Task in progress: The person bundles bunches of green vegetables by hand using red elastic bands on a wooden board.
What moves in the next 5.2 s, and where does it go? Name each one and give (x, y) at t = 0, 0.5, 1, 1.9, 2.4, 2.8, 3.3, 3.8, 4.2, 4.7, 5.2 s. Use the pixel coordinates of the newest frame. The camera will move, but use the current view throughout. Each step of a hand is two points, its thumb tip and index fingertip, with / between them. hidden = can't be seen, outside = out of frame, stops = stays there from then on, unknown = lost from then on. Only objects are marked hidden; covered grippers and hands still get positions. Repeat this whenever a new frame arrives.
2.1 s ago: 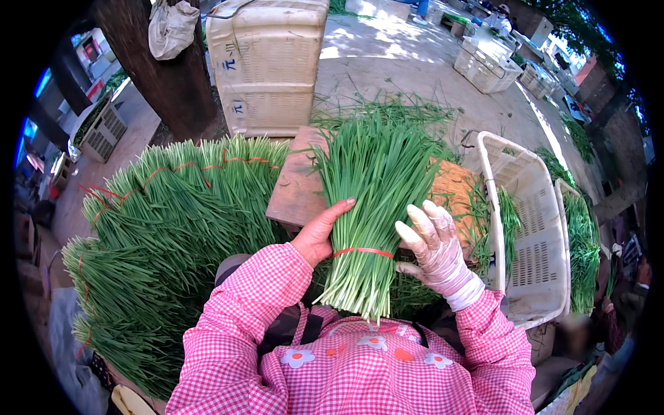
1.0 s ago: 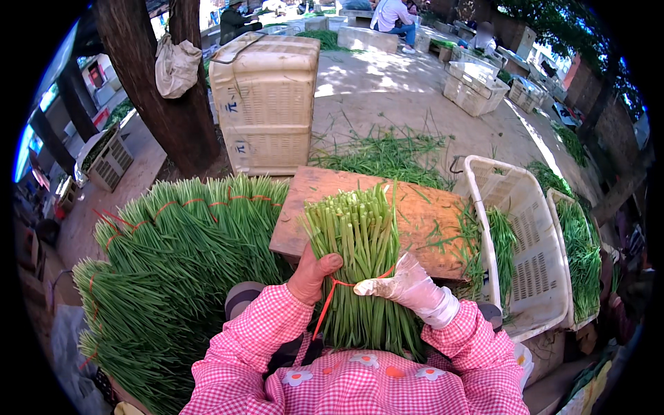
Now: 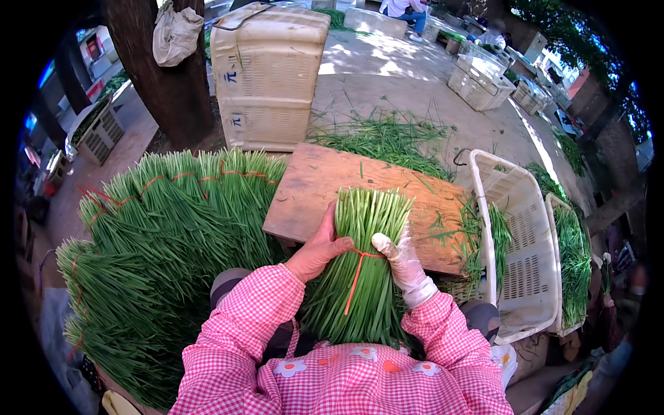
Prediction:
bunch of green chives tied with a red band: (362, 270) (367, 271) (366, 273) (369, 271) (361, 256) (300, 194) (290, 195) (299, 196) (304, 195) (298, 197) (307, 197)
left hand: (351, 242)/(347, 208) (369, 267)/(363, 226) (373, 270)/(365, 227) (375, 276)/(364, 224) (360, 248)/(349, 214) (238, 168)/(250, 165) (228, 173)/(240, 170) (246, 171)/(257, 170) (255, 171)/(264, 169) (243, 172)/(254, 170) (255, 171)/(267, 170)
right hand: (376, 239)/(391, 205) (396, 229)/(414, 189) (404, 227)/(403, 206) (410, 234)/(412, 208) (470, 189)/(459, 191) (432, 237)/(429, 232) (395, 249)/(391, 247) (373, 242)/(378, 230) (340, 262)/(346, 258) (369, 286)/(364, 282) (381, 235)/(384, 223)

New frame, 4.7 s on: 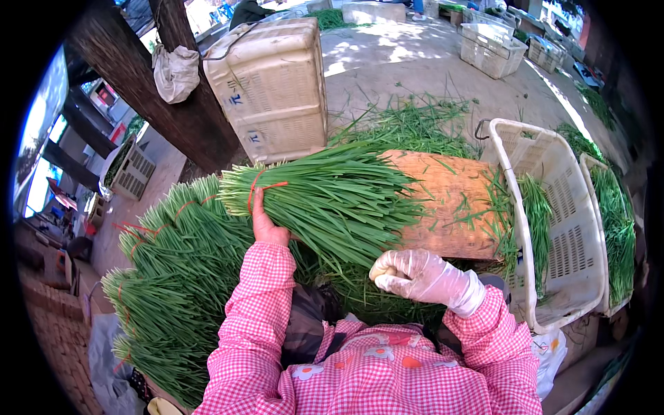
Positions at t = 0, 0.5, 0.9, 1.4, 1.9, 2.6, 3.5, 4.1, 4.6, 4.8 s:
bunch of green chives tied with a red band: (314, 200) (322, 199) (323, 198) (329, 198) (324, 194) (307, 193) (315, 201) (304, 196) (316, 196) (320, 201)
left hand: (256, 186)/(269, 182) (266, 184)/(281, 180) (269, 182)/(282, 179) (277, 183)/(291, 179) (266, 184)/(277, 179) (245, 190)/(253, 181) (261, 184)/(274, 178) (281, 180)/(265, 175) (295, 183)/(281, 176) (277, 182)/(278, 175)
right hand: (381, 283)/(378, 279) (394, 228)/(398, 215) (408, 271)/(401, 275) (357, 231)/(365, 232) (345, 282)/(350, 250) (372, 312)/(392, 294) (378, 224)/(385, 213) (355, 249)/(359, 241) (365, 238)/(360, 241) (361, 314)/(362, 316)

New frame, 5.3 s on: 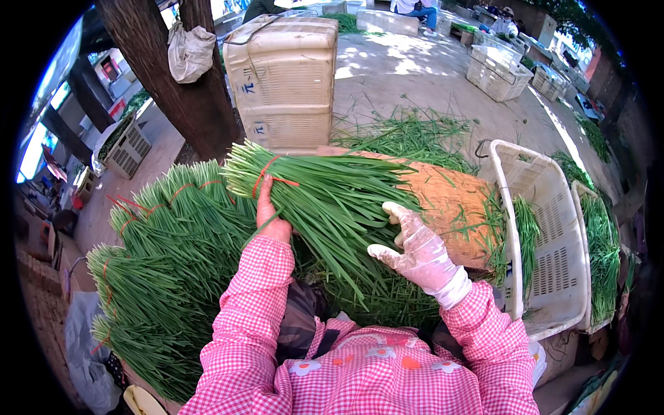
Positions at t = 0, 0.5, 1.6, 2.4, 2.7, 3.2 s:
bunch of green chives tied with a red band: (320, 197) (309, 195) (307, 191) (308, 189) (313, 193) (315, 197)
left hand: (268, 174)/(281, 171) (248, 178)/(255, 168) (243, 182)/(247, 170) (242, 181)/(246, 169) (247, 180)/(255, 168) (257, 176)/(270, 167)
right hand: (378, 246)/(391, 210) (447, 197)/(449, 193) (447, 207)/(442, 206) (432, 209)/(428, 206) (411, 218)/(406, 215) (417, 211)/(419, 198)

